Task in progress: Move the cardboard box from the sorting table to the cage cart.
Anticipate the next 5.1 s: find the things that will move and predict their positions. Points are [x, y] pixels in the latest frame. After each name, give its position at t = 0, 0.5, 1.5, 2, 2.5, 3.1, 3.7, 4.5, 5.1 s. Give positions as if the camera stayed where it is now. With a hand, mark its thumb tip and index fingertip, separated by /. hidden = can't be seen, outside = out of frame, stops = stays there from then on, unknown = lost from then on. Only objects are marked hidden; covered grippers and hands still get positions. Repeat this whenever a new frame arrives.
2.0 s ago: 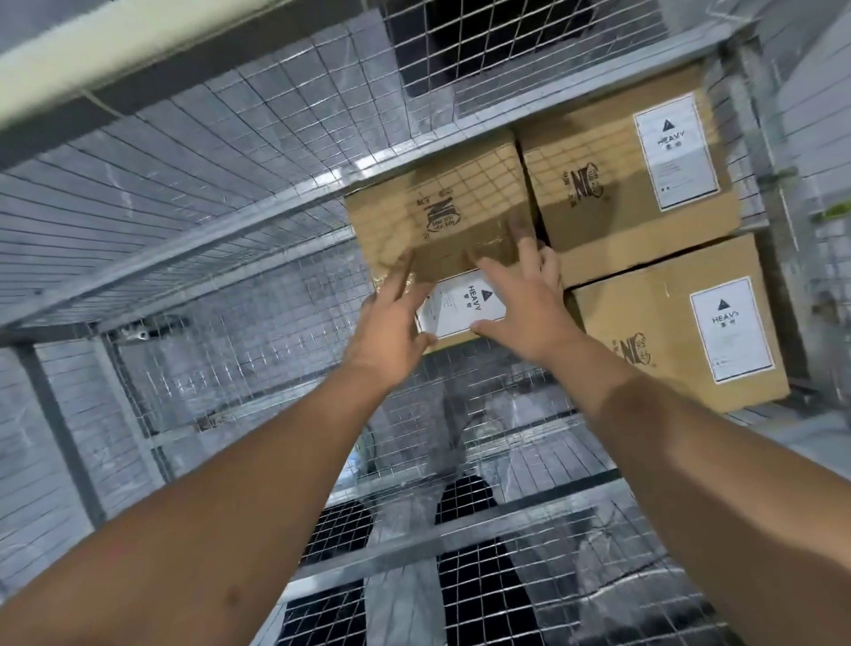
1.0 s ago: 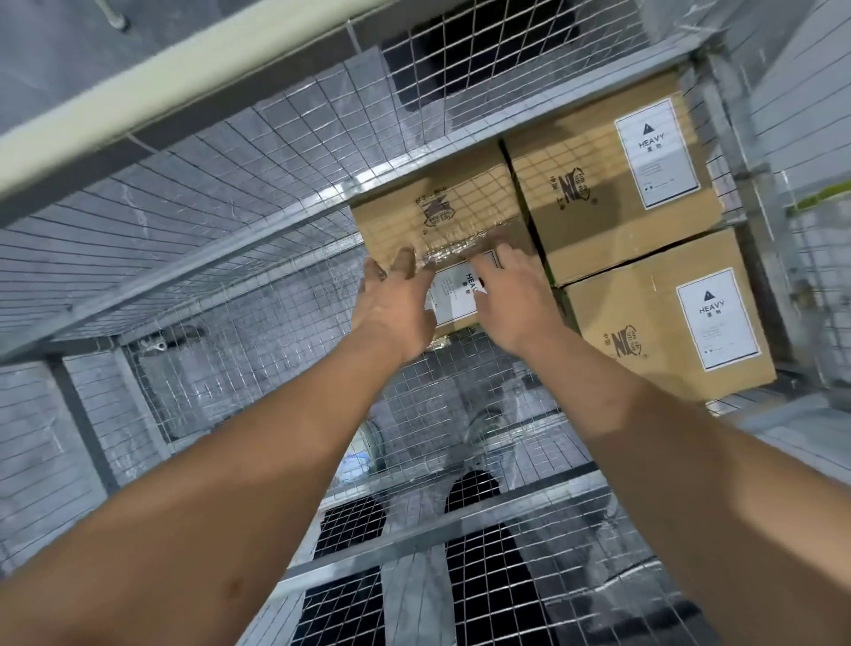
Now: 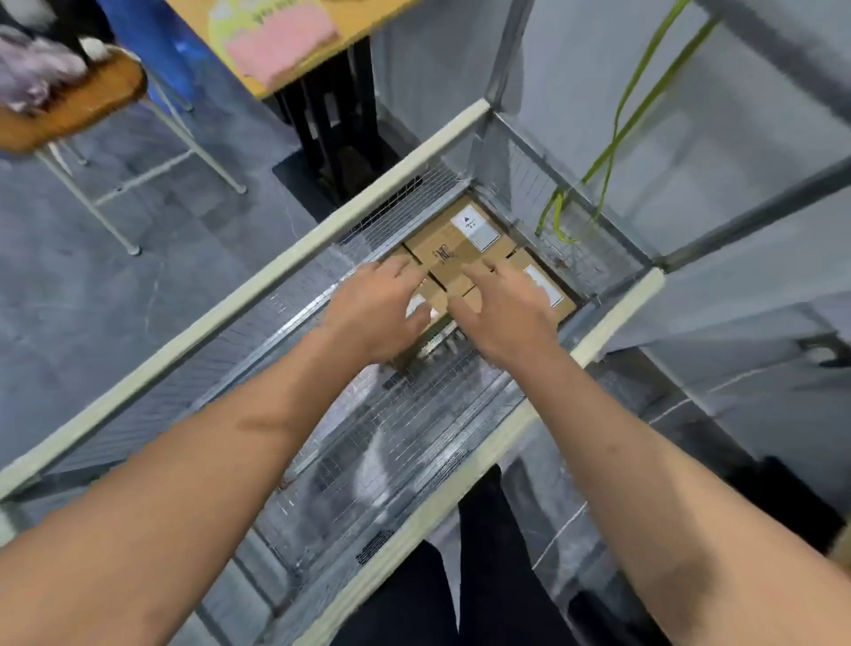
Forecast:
cardboard box with HEAVY label: hidden hidden outside outside outside outside outside [631, 565] [503, 329]
left hand: [431, 303]/[425, 265] [724, 345]/[722, 241] unknown
right hand: [449, 289]/[461, 263] [802, 394]/[824, 319] unknown

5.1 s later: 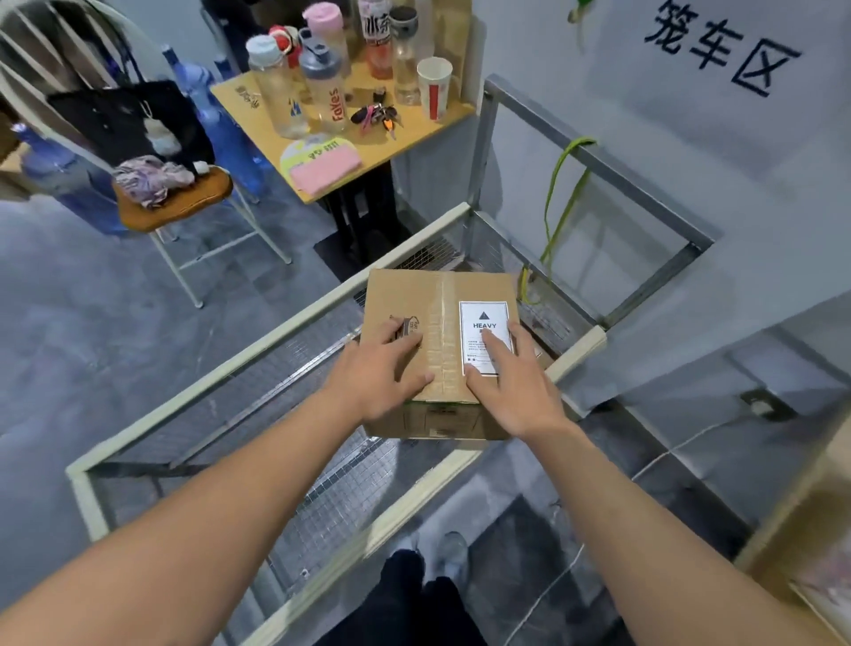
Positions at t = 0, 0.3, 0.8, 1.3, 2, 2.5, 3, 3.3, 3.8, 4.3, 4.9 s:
cardboard box with HEAVY label: [440, 349] [415, 340] [416, 354] [431, 376] [432, 382] [431, 384] [440, 399] [440, 401] stops
left hand: [432, 371]/[418, 327] [412, 363]/[396, 329] [417, 366]/[397, 349] [431, 381]/[414, 376] [443, 397]/[423, 382] [440, 418]/[427, 386] [433, 422]/[420, 385] [437, 420]/[423, 389] [422, 414]/[407, 387] [425, 414]/[404, 390] [421, 388]/[394, 386]
right hand: [469, 364]/[485, 329] [440, 350]/[453, 321] [439, 346]/[439, 330] [444, 363]/[441, 353] [453, 386]/[443, 366] [462, 397]/[444, 374] [471, 410]/[439, 377] [470, 399]/[438, 377] [459, 392]/[427, 362] stops

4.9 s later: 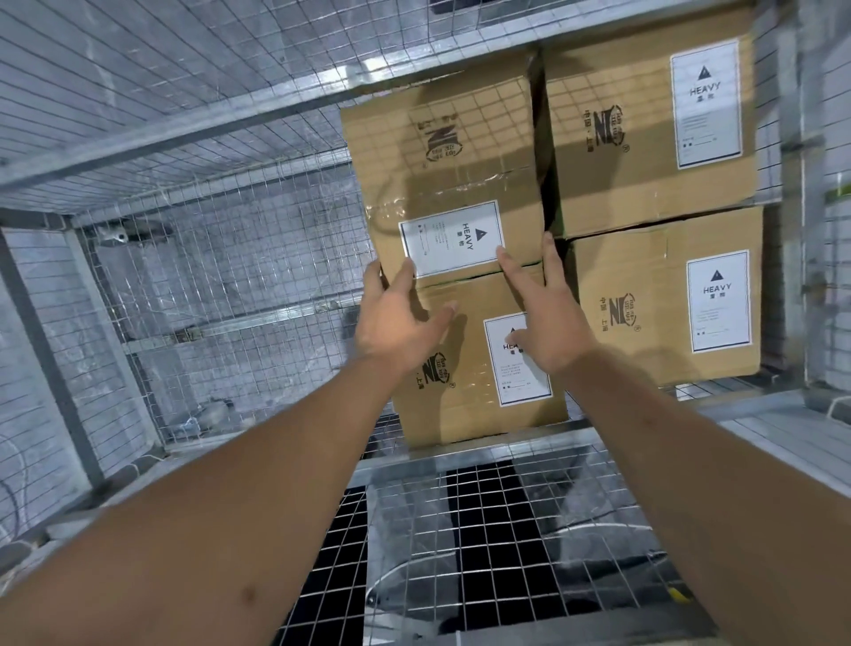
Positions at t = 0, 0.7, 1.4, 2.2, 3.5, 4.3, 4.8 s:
left hand: [458, 301]/[407, 257] [448, 299]/[399, 248] [437, 314]/[423, 266] unknown
right hand: [520, 340]/[504, 245] [511, 329]/[495, 239] [479, 311]/[495, 260] unknown

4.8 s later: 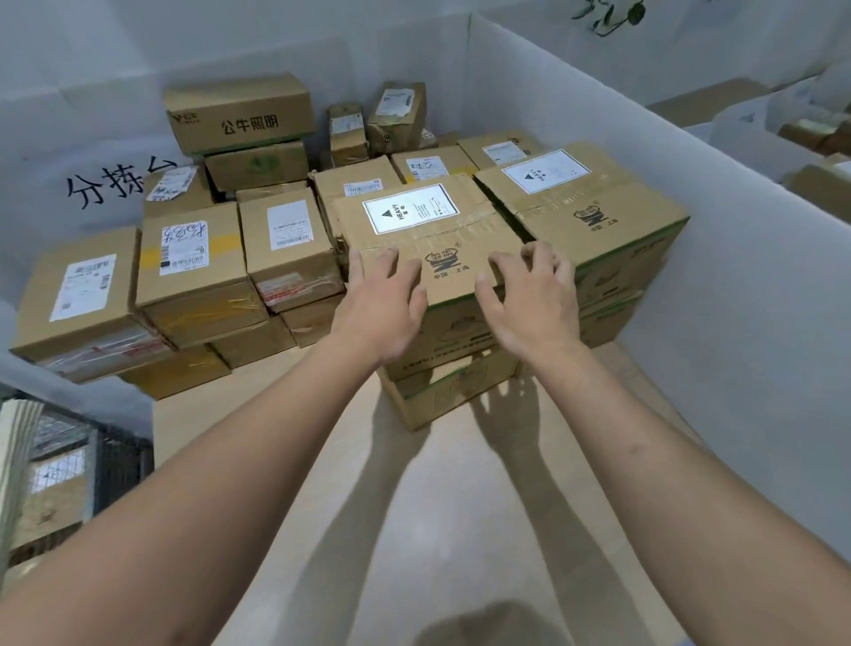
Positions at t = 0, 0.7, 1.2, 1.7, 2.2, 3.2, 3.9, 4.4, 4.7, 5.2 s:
green-edged cardboard box with HEAVY label: [439, 266] [389, 321] [168, 405] outside outside outside outside outside outside outside
left hand: [420, 281]/[416, 260] [375, 327]/[360, 297] [12, 523]/[32, 439] outside outside outside outside outside outside outside
right hand: [484, 273]/[498, 261] [419, 310]/[430, 275] [95, 469]/[143, 384] outside outside outside outside outside outside outside

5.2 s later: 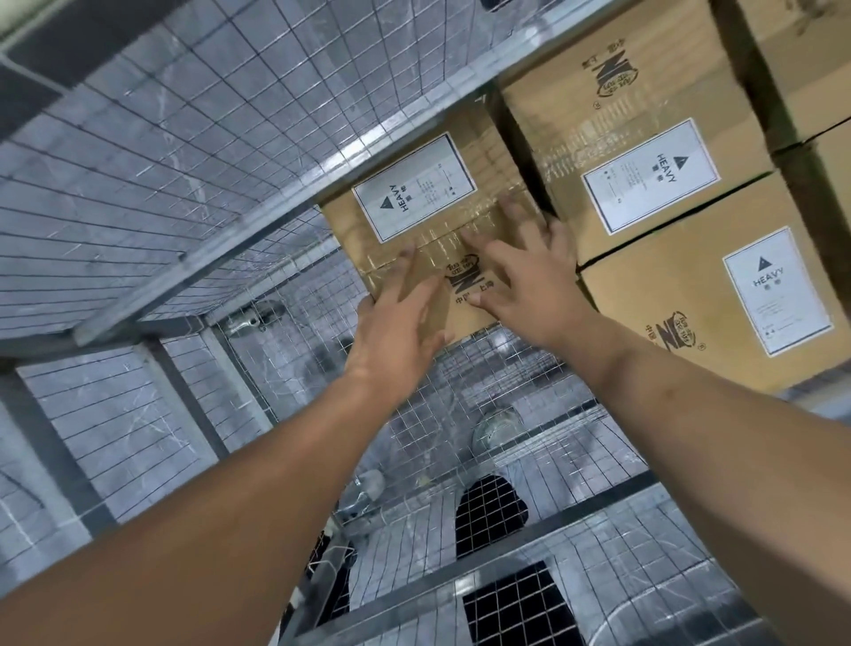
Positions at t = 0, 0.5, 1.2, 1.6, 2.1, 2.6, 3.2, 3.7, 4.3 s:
green-edged cardboard box with HEAVY label: [432, 226] [433, 227] [449, 236] stops
left hand: [444, 328]/[439, 261] [447, 331]/[440, 263] [419, 330]/[424, 271] [389, 444]/[392, 339] unknown
right hand: [471, 288]/[463, 232] [473, 293]/[464, 235] [480, 306]/[479, 269] [443, 437]/[516, 363] unknown

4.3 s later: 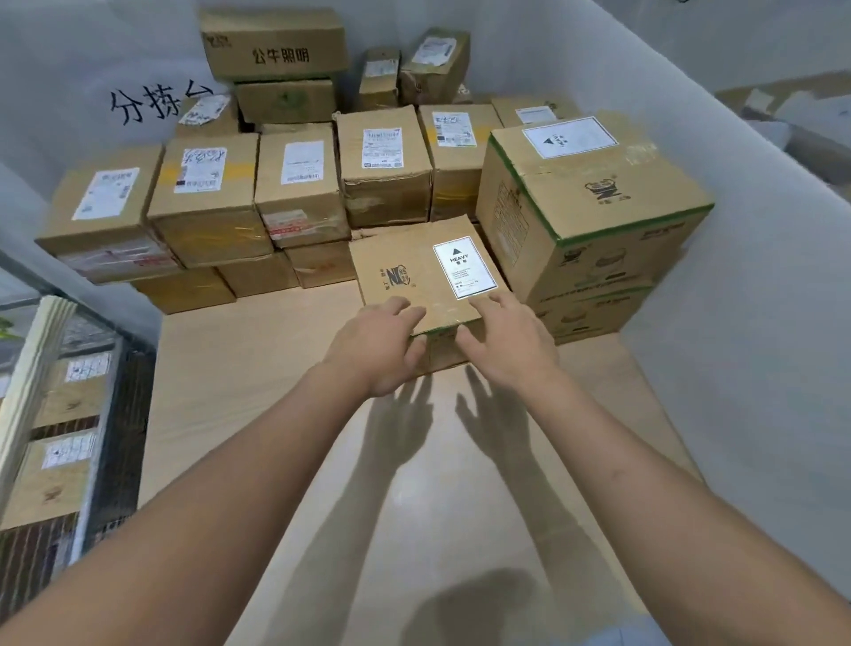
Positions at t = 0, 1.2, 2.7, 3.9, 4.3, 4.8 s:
green-edged cardboard box with HEAVY label: [428, 286] [404, 322] outside outside outside outside
left hand: [422, 335]/[419, 309] [380, 340]/[374, 312] outside outside outside outside
right hand: [462, 322]/[474, 299] [421, 331]/[435, 299] outside outside outside outside

